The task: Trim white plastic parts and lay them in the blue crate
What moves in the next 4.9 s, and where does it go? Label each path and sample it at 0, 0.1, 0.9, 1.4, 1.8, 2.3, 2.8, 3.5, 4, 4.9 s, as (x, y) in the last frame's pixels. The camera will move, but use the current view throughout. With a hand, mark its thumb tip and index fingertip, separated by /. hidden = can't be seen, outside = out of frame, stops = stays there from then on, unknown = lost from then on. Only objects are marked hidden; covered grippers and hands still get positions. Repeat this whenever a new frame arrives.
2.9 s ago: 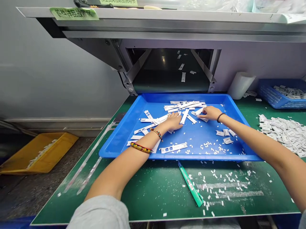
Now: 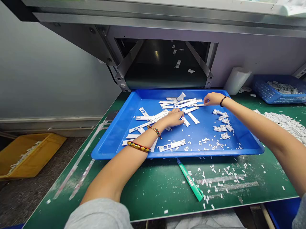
loose heap of white plastic strips: (170, 113) (170, 113) (169, 114) (168, 114) (169, 112) (167, 116) (163, 123) (163, 128) (165, 130) (162, 133)
small white plastic clip: (191, 71) (191, 71) (191, 71) (191, 71) (191, 71) (191, 71) (191, 71) (198, 100) (217, 111) hidden
small white plastic clip: hidden hidden (189, 104) (213, 106) hidden hidden hidden hidden hidden hidden
left hand: (184, 121)/(184, 119) (184, 121)/(184, 119) (185, 115)/(184, 115) (184, 120)/(184, 116) (186, 124)/(188, 115) (166, 113)/(166, 105) (162, 105)/(159, 101) (166, 106)/(164, 106) (168, 112)/(172, 113) (184, 140)/(185, 139)
right hand: (204, 107)/(205, 106) (196, 103)/(199, 102) (188, 102)/(191, 105) (208, 103)/(212, 100) (222, 133)/(220, 126) (187, 107)/(184, 106) (165, 117)/(165, 114) (197, 96)/(194, 96) (205, 109)/(205, 106) (196, 142)/(198, 139)

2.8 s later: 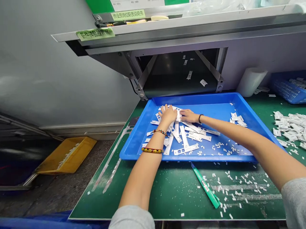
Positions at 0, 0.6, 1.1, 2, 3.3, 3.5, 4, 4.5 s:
first bunch of white plastic strips: hidden hidden hidden (205, 139) (210, 129) (209, 132) (208, 135) (213, 120)
loose heap of white plastic strips: (176, 127) (176, 132) (178, 134) (175, 136) stops
small white plastic clip: (203, 83) (209, 104) (230, 114) hidden hidden hidden hidden hidden
left hand: (175, 110)/(172, 106) (178, 111)/(176, 111) (180, 116)/(183, 117) (197, 143)/(198, 142) (203, 136)/(200, 140) (204, 135)/(199, 140) (201, 131)/(199, 134) (200, 127)/(197, 126)
right hand: (178, 121)/(177, 118) (208, 99)/(205, 100) (216, 112)/(217, 109) (209, 145)/(211, 143) (213, 119)/(213, 118) (210, 133)/(209, 132) (211, 137)/(216, 138) (211, 124)/(214, 123)

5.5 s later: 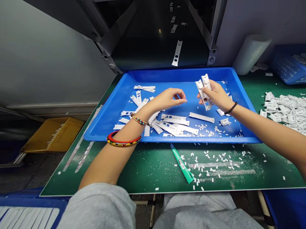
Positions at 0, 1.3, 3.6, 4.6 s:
first bunch of white plastic strips: (205, 92) (195, 100) (242, 160) (244, 155)
left hand: (187, 103)/(184, 104) (180, 116)/(177, 115) (172, 123)/(172, 120) (167, 118)/(169, 119)
right hand: (198, 90)/(200, 89) (191, 108)/(192, 108) (248, 162)/(242, 163) (295, 164)/(266, 161)

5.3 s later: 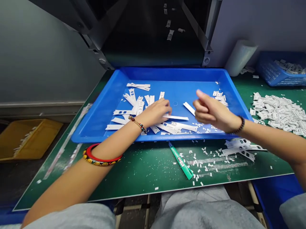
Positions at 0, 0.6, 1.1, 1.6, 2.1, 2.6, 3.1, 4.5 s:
second bunch of white plastic strips: hidden hidden hidden hidden hidden hidden (167, 102) (174, 91)
loose heap of white plastic strips: (146, 114) (146, 114) (146, 114) (146, 116) (150, 120) stops
small white plastic clip: hidden hidden hidden hidden (164, 97) (163, 94) (171, 94) hidden
left hand: (166, 117)/(168, 117) (165, 119)/(167, 118) (146, 92)/(146, 88) (153, 114)/(147, 113) (148, 99)/(149, 100) (151, 98)/(151, 96) (162, 90)/(162, 90) (171, 94)/(167, 98)
right hand: (196, 87)/(205, 111) (178, 125)/(177, 119) (182, 119)/(182, 118) (173, 116)/(176, 117) (162, 100)/(161, 97) (164, 99)/(159, 90) (166, 96)/(170, 93) (170, 86)/(175, 90)

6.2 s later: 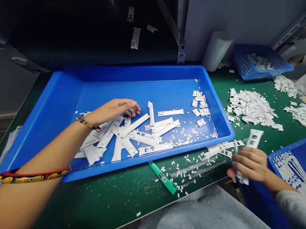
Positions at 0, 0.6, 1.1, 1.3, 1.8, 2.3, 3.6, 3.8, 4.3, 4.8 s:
second bunch of white plastic strips: (250, 153) (225, 152) (221, 158) stops
left hand: (138, 103)/(140, 112) (130, 108)/(131, 113) (112, 134)/(102, 113) (117, 130)/(113, 118) (116, 120)/(114, 115) (114, 129)/(104, 123) (135, 143)/(134, 147) (141, 145)/(134, 146) (142, 145)/(138, 143) (145, 146)/(143, 141)
right hand: (223, 173)/(232, 165) (221, 165)/(215, 161) (168, 114)/(171, 109) (147, 115)/(153, 109) (146, 124)/(148, 126) (159, 135)/(156, 133) (169, 140)/(167, 143) (163, 140)/(158, 142) (163, 139)/(155, 142) (161, 134)/(154, 140)

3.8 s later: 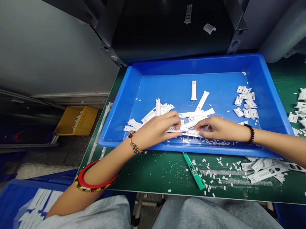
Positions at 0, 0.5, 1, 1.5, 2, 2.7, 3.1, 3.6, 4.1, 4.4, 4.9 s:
third bunch of white plastic strips: (187, 131) (189, 132) (189, 132) (195, 133) outside (262, 164) (266, 174) stops
small white plastic clip: (209, 29) (209, 29) (209, 29) (209, 29) (209, 29) (209, 29) (245, 89) hidden hidden hidden hidden
left hand: (181, 133)/(176, 132) (182, 133)/(179, 131) (184, 135)/(183, 130) (202, 139)/(205, 129) (210, 105)/(206, 89) (204, 101)/(199, 92) (243, 81)/(228, 79) (197, 78)/(194, 83) (152, 126)/(149, 116) (151, 118)/(150, 116) (158, 120)/(160, 112)
right hand: (200, 134)/(194, 134) (201, 133)/(192, 134) (200, 128)/(192, 132) (201, 132)/(200, 135) outside (282, 167)/(271, 155) (268, 182)/(280, 160) outside (205, 112)/(198, 103) (209, 118)/(202, 114) (205, 115)/(203, 115)

